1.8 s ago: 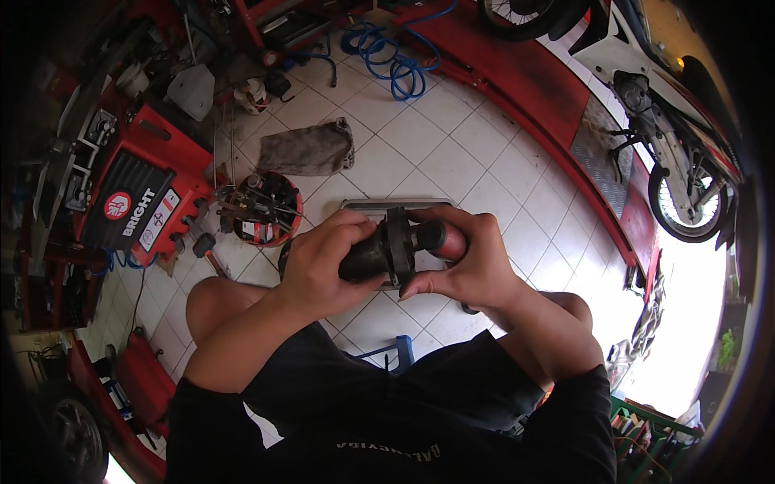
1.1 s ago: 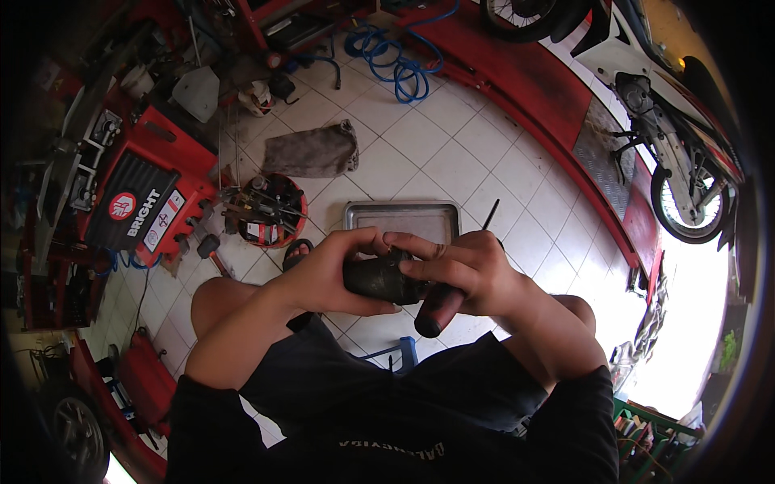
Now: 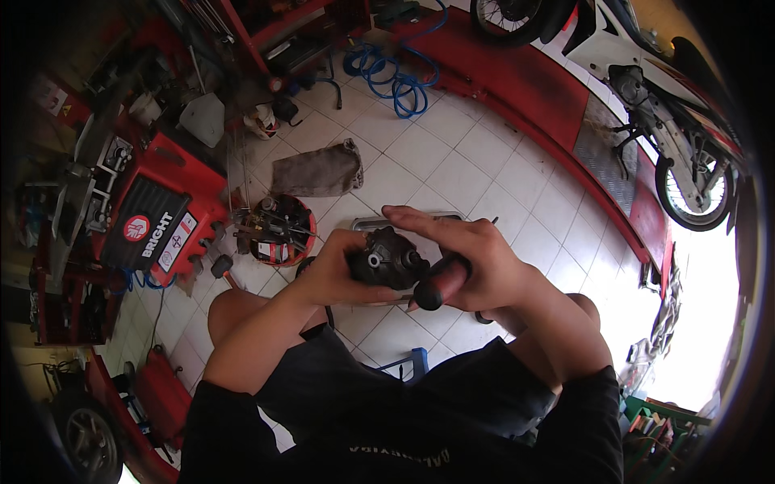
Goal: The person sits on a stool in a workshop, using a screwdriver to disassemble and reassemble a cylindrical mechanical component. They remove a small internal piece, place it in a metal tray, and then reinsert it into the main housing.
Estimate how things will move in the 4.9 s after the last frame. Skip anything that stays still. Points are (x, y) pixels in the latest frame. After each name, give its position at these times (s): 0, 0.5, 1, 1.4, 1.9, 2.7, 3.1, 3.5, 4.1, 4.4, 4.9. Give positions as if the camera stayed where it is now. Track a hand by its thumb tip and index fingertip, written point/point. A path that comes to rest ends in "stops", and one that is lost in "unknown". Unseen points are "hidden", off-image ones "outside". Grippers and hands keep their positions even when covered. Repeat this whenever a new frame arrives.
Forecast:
cylindrical metal starter motor: (387, 260) (331, 256) (293, 228) (301, 213) (304, 183) (398, 264) (407, 257) (413, 254) (410, 259) (403, 258) (394, 260)
long red-handled screwdriver: (449, 273) (445, 230) (417, 291) (403, 283) (411, 219) (473, 240) (471, 232) (475, 231) (470, 245) (457, 243) (459, 243)
left hand: (390, 299)/(401, 256) (281, 289)/(372, 234) (262, 198)/(309, 192) (276, 184)/(306, 184) (313, 184)/(308, 171) (362, 222)/(406, 230) (376, 226)/(402, 212) (384, 240)/(402, 208) (372, 234)/(401, 216) (363, 223)/(406, 221) (355, 224)/(401, 230)
right hand: (427, 280)/(403, 218) (421, 238)/(432, 242) (399, 288)/(401, 284) (389, 281)/(389, 280) (404, 236)/(410, 229) (429, 266)/(435, 252) (422, 255)/(430, 241) (422, 249)/(428, 237) (420, 245)/(428, 237) (414, 242)/(425, 236) (424, 252)/(426, 231)

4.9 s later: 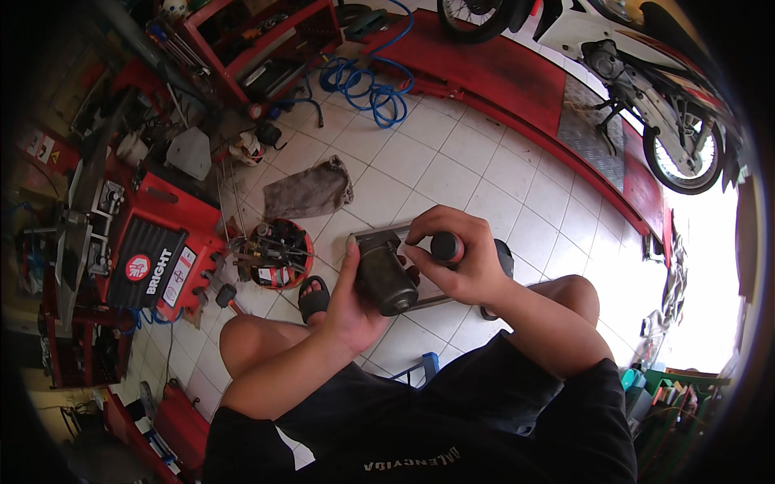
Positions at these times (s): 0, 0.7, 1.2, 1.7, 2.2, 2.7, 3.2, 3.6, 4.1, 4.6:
cylindrical metal starter motor: (386, 273) (395, 301) (400, 307) (403, 310) (402, 312) (401, 310) (401, 312) (397, 314) (351, 265) (364, 284)
long red-handled screwdriver: (446, 249) (448, 283) (452, 286) (452, 285) (457, 288) (456, 291) (455, 290) (456, 271) (459, 206) (493, 183)
left hand: (344, 243)/(390, 243) (377, 256)/(410, 272) (387, 259)/(415, 280) (393, 261)/(420, 286) (390, 260)/(415, 285) (390, 260)/(416, 283) (392, 264)/(416, 286) (373, 271)/(403, 285) (319, 243)/(355, 243) (327, 255)/(368, 256)
right hand: (413, 263)/(411, 242) (446, 298)/(421, 281) (450, 299)/(430, 286) (448, 302)/(433, 289) (461, 300)/(427, 286) (458, 301)/(427, 287) (458, 301)/(429, 288) (452, 286)/(429, 268) (455, 185)/(446, 187) (505, 161)/(489, 145)

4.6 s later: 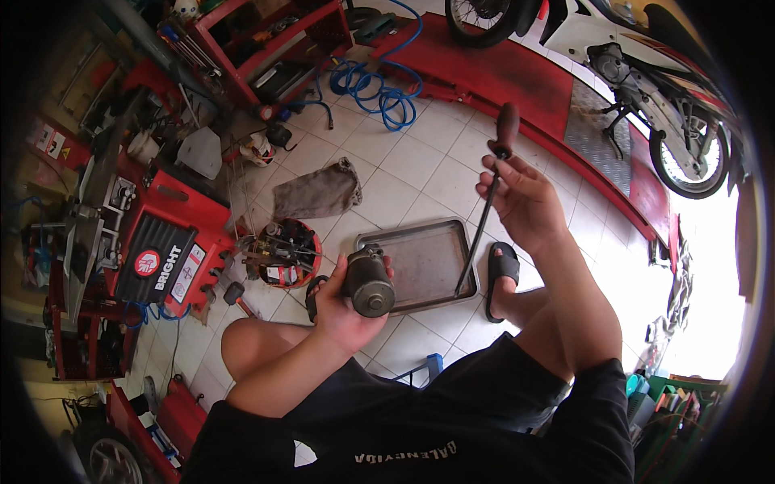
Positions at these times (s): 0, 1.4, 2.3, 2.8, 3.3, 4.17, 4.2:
cylindrical metal starter motor: (368, 282) (372, 299) (391, 297) (387, 298) (397, 294) (402, 285) (402, 286)
long red-handled screwdriver: (494, 184) (532, 223) (522, 293) (520, 298) (511, 303) (494, 244) (497, 239)
left hand: (333, 253)/(373, 255) (357, 256)/(395, 271) (353, 252)/(391, 265) (354, 253)/(390, 269) (368, 257)/(397, 268) (381, 256)/(403, 264) (383, 257)/(405, 265)
right hand: (505, 162)/(490, 147) (503, 235)/(511, 217) (479, 290)/(516, 287) (482, 289)/(500, 294) (460, 286)/(472, 274) (434, 298)/(446, 184) (436, 297)/(450, 178)

